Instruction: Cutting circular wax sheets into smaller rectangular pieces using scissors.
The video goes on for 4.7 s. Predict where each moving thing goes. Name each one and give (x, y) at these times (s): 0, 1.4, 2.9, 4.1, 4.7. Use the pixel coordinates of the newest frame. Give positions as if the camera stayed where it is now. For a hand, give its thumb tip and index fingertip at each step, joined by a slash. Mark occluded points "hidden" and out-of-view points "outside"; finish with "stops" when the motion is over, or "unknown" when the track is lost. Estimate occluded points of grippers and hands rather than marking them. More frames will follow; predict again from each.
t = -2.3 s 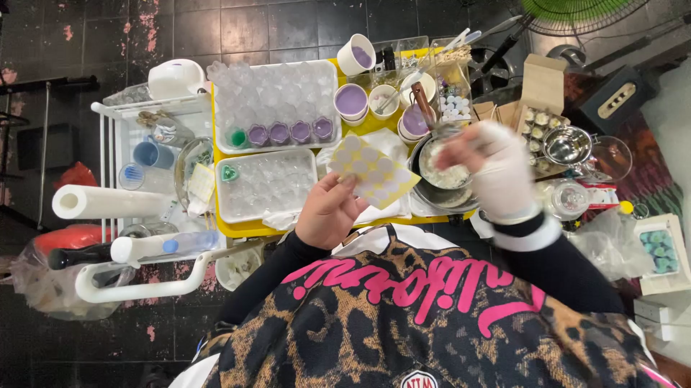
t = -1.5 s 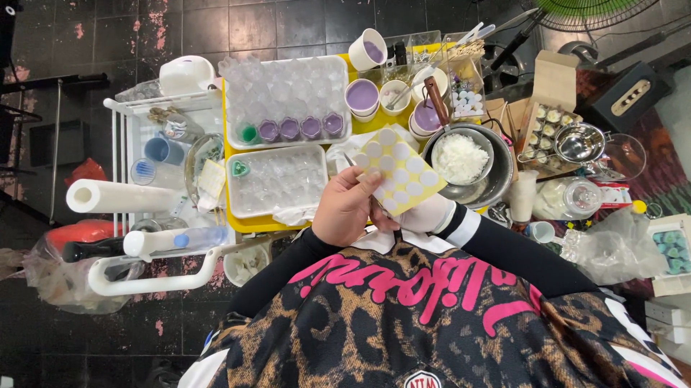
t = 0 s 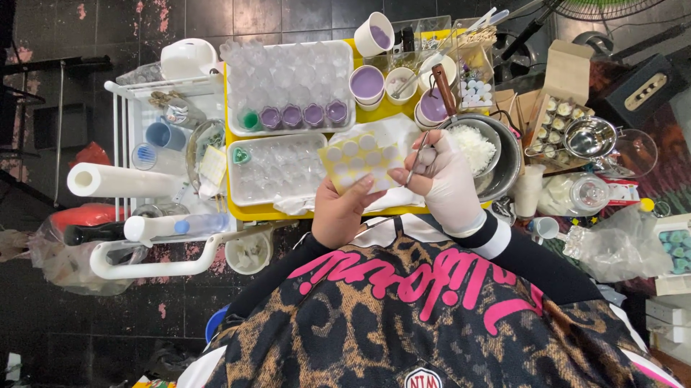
yellow sheet of white circles: (364, 162) (347, 148) (346, 152) stops
small metal scissors: (419, 157) (392, 198) (388, 198) stops
left hand: (365, 180)/(367, 163) (354, 165)/(345, 145) (354, 170)/(344, 150) (355, 176)/(344, 156) (355, 176)/(345, 157)
right hand: (396, 175)/(417, 146) (389, 223)/(397, 215) (382, 218)/(401, 220) stops

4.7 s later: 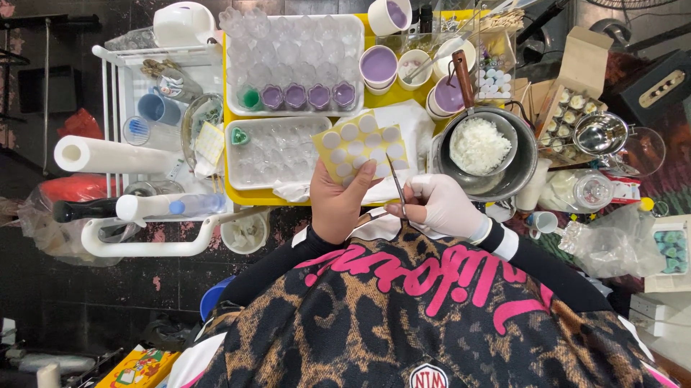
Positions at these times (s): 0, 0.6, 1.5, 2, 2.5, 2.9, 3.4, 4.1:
small metal scissors: (397, 186) (396, 183) (394, 178) (395, 179) (394, 177) (393, 176) (384, 176) (386, 179)
right hand: (393, 209)/(407, 211) (393, 206)/(412, 211) (390, 202)/(395, 206) (388, 202)/(391, 204) (389, 199)/(389, 203) (395, 198)/(389, 199) (376, 186)/(387, 198) (377, 178)/(385, 190)

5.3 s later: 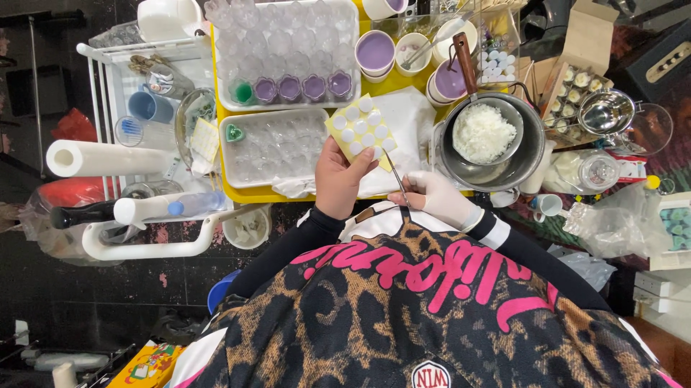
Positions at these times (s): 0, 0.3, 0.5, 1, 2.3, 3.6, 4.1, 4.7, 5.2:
yellow sheet of white circles: (361, 128) (361, 131) (361, 131) (359, 131) (359, 133) (354, 138) (356, 139) (358, 140) (360, 147)

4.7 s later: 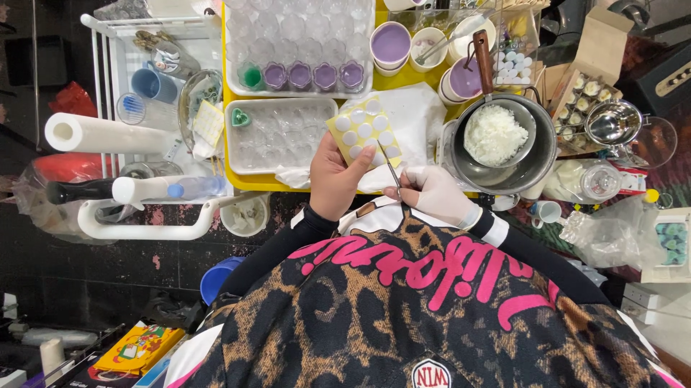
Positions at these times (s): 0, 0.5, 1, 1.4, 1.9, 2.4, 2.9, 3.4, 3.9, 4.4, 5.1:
yellow sheet of white circles: (364, 130) (366, 138) (369, 141) (367, 139) (367, 144) (369, 149) (371, 154) (373, 158) (374, 162) stops
left hand: (370, 150)/(361, 126) (372, 155)/(364, 133) (374, 158)/(365, 135) (367, 153)/(356, 128) (362, 144)/(341, 108) (364, 147)/(341, 109) (368, 151)/(347, 112) (371, 154)/(356, 117) (368, 147)/(348, 110) (371, 149)/(349, 110) (368, 149)/(346, 116)

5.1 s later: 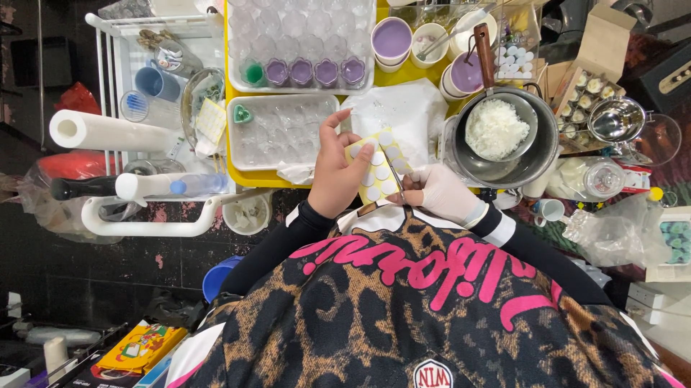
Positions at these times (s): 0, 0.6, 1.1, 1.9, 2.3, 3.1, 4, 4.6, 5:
yellow sheet of white circles: (378, 164) (377, 164) (380, 167) (379, 169) (378, 172) (379, 157) (378, 150) (349, 115) (359, 114)
small metal scissors: (395, 175) (394, 173) (396, 173) (398, 170) (398, 170) (397, 151) (405, 147) (388, 167) (391, 165)
narrow yellow strip of white circles: hidden hidden (397, 154) (399, 154) (399, 156) (390, 95) stops
left hand: (370, 147)/(348, 114) (371, 147)/(346, 109) (375, 150)/(352, 111) (375, 151)/(351, 111) (376, 153)/(354, 111) (377, 137)/(357, 107) (374, 154)/(371, 139) (344, 125)/(345, 120) (353, 124)/(352, 114)
right hand: (392, 200)/(411, 204) (392, 197)/(408, 202) (401, 197)/(400, 194) (403, 196)/(400, 195) (404, 191)/(398, 191) (400, 163)/(399, 176) (399, 162)/(410, 158) (382, 181)/(390, 183) (386, 184)/(396, 183)

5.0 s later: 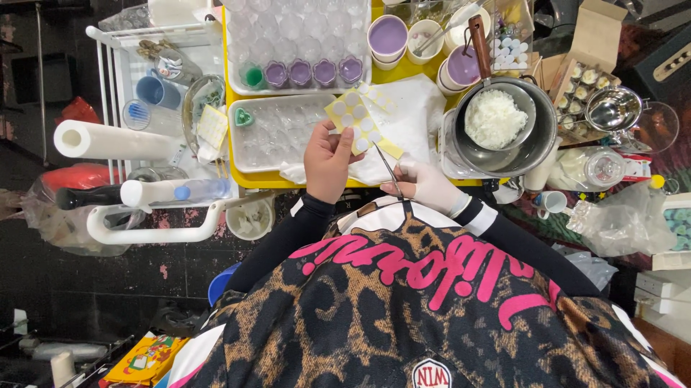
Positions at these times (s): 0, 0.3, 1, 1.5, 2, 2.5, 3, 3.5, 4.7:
yellow sheet of white circles: (353, 121) (364, 119) (385, 122) (389, 123) (390, 123) (390, 123) (390, 127) (391, 128) (392, 133)
small metal scissors: (389, 169) (393, 168) (401, 173) stops
left hand: (348, 131)/(347, 121) (361, 132)/(360, 123) (378, 133)/(376, 124) (382, 132)/(380, 124) (384, 134)/(380, 120) (391, 143)/(378, 114) (390, 146)/(376, 113) (391, 149)/(377, 114) (393, 153)/(378, 117)
right hand: (384, 188)/(395, 187) (388, 188)/(396, 189) (394, 192)/(402, 194) (400, 191)/(405, 194) (398, 190)/(408, 196) (401, 189)/(406, 194) (401, 191)/(414, 196) stops

